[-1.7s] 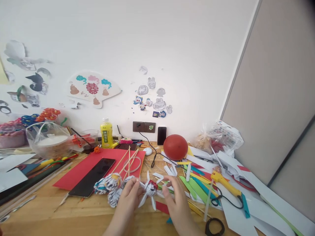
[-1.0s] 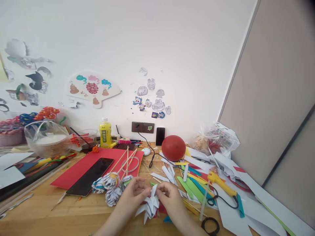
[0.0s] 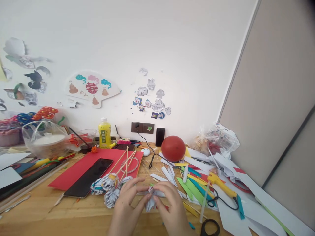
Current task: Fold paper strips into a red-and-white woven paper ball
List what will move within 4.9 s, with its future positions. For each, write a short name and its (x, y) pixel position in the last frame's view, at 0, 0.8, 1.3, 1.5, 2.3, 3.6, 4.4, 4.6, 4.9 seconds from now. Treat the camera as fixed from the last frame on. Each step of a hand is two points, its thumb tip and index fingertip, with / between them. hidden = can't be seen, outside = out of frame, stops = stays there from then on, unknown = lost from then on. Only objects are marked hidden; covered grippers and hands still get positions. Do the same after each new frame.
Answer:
red-and-white woven paper ball: (151, 199) (152, 198) (155, 217) (156, 217) (154, 220) (150, 214) (148, 211) (147, 209) (146, 207)
left hand: (148, 192)/(149, 190) (149, 196)/(152, 200) (159, 201)/(154, 204) (160, 204)/(156, 207) (154, 210)/(149, 210) (150, 193)/(147, 200) (147, 191)/(146, 198) (145, 189)/(145, 196) (144, 188)/(145, 196)
right hand: (157, 195)/(152, 190) (155, 196)/(155, 195) (155, 201)/(157, 201) (155, 206)/(157, 203) (155, 211)/(157, 206) (152, 205)/(149, 211) (153, 208)/(145, 203) (151, 209)/(144, 206) (152, 205)/(145, 200)

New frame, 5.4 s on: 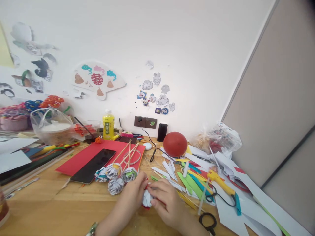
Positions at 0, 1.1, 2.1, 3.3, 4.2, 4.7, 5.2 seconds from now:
red-and-white woven paper ball: (147, 199) (147, 196) (142, 189) (151, 190) (149, 192) (149, 191) (153, 201)
left hand: (146, 180)/(146, 186) (145, 178)/(145, 185) (142, 173)/(140, 178) (151, 179)/(151, 177) (151, 182)/(149, 185) (148, 182)/(148, 184) (155, 186)/(151, 190)
right hand: (152, 200)/(144, 192) (151, 211)/(142, 193) (138, 210)/(146, 176) (153, 183)/(151, 186) (156, 187)/(150, 180) (156, 187)/(152, 183) (155, 193)/(158, 189)

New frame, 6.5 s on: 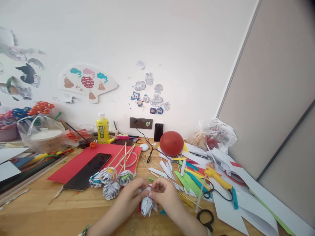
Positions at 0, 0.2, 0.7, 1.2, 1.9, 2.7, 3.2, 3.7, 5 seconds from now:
red-and-white woven paper ball: (147, 204) (148, 204) (148, 204) (149, 203) (143, 206) (138, 205) (136, 203) (145, 191) (148, 194)
left hand: (150, 190)/(149, 193) (149, 191)/(149, 194) (146, 194)/(146, 199) (149, 188)/(150, 186) (149, 183)/(142, 193) (142, 181)/(138, 190) (142, 177)/(137, 189) (144, 176)/(142, 182) (147, 186)/(149, 186)
right hand: (148, 195)/(152, 189) (148, 194)/(152, 191) (151, 194)/(150, 194) (151, 194)/(149, 194) (147, 198)/(141, 202) (144, 201)/(136, 202) (135, 214)/(135, 197) (144, 199)/(146, 189) (153, 186)/(152, 190)

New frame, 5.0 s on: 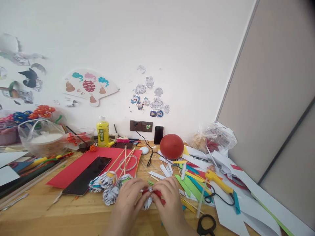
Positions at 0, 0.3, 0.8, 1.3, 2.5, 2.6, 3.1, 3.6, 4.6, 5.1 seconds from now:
red-and-white woven paper ball: (149, 198) (149, 199) (151, 197) (150, 198) (148, 214) (148, 215) (148, 214) (147, 214) (144, 210) (143, 209)
left hand: (147, 190)/(150, 191) (147, 192)/(149, 194) (148, 194)/(151, 194) (147, 193)/(151, 195) (153, 199)/(147, 201) (153, 200)/(147, 201) (146, 204)/(146, 201) (144, 203)/(145, 204) (147, 187)/(145, 198) (143, 185)/(144, 194)
right hand: (154, 190)/(152, 194) (153, 191)/(152, 196) (154, 193)/(152, 197) (153, 192)/(152, 196) (148, 205)/(152, 200) (147, 206)/(153, 201) (149, 204)/(154, 200) (151, 202)/(149, 202) (147, 200)/(145, 208) (148, 204)/(140, 205)

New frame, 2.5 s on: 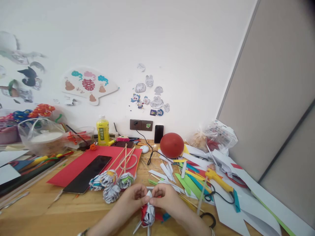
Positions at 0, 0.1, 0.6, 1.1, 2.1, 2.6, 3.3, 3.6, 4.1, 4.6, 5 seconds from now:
red-and-white woven paper ball: (148, 212) (148, 213) (148, 212) (148, 212) (145, 208) (143, 207) (142, 203) (140, 203) (150, 193) (150, 197) (148, 200)
left hand: (154, 197)/(147, 199) (153, 199)/(147, 199) (147, 202)/(146, 200) (144, 201)/(145, 202) (148, 186)/(145, 196) (144, 184)/(144, 192) (141, 181)/(142, 188) (141, 181)/(142, 188) (146, 179)/(147, 182) (148, 188)/(152, 178) (147, 188)/(147, 189)
right hand: (148, 203)/(152, 198) (147, 204)/(153, 199) (149, 202)/(154, 198) (151, 201)/(149, 200) (147, 198)/(145, 206) (148, 203)/(140, 204) (151, 203)/(142, 200) (133, 222)/(136, 191) (145, 198)/(147, 183) (157, 185)/(154, 187) (154, 190)/(150, 189)

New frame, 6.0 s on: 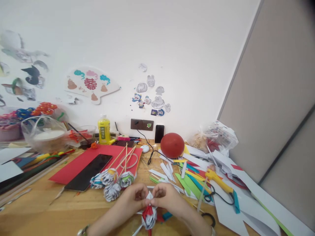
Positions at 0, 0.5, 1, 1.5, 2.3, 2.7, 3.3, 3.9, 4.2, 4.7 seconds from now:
red-and-white woven paper ball: (149, 215) (150, 210) (149, 210) (144, 210) (142, 211) (142, 217) (142, 215) (140, 223) (140, 223) (145, 211)
left hand: (152, 201)/(146, 201) (151, 189)/(151, 190) (150, 186)/(145, 195) (146, 186)/(142, 194) (148, 187)/(144, 194) (152, 189)/(146, 197) (152, 189)/(146, 198) (153, 192)/(147, 202) (152, 192)/(146, 201) (149, 186)/(144, 195)
right hand: (148, 203)/(153, 199) (154, 196)/(152, 197) (147, 198)/(146, 205) (146, 207)/(139, 209) (149, 211)/(138, 202) (150, 211)/(138, 208) (149, 213)/(139, 209) (142, 223)/(138, 217) (146, 221)/(138, 213) (148, 196)/(145, 197)

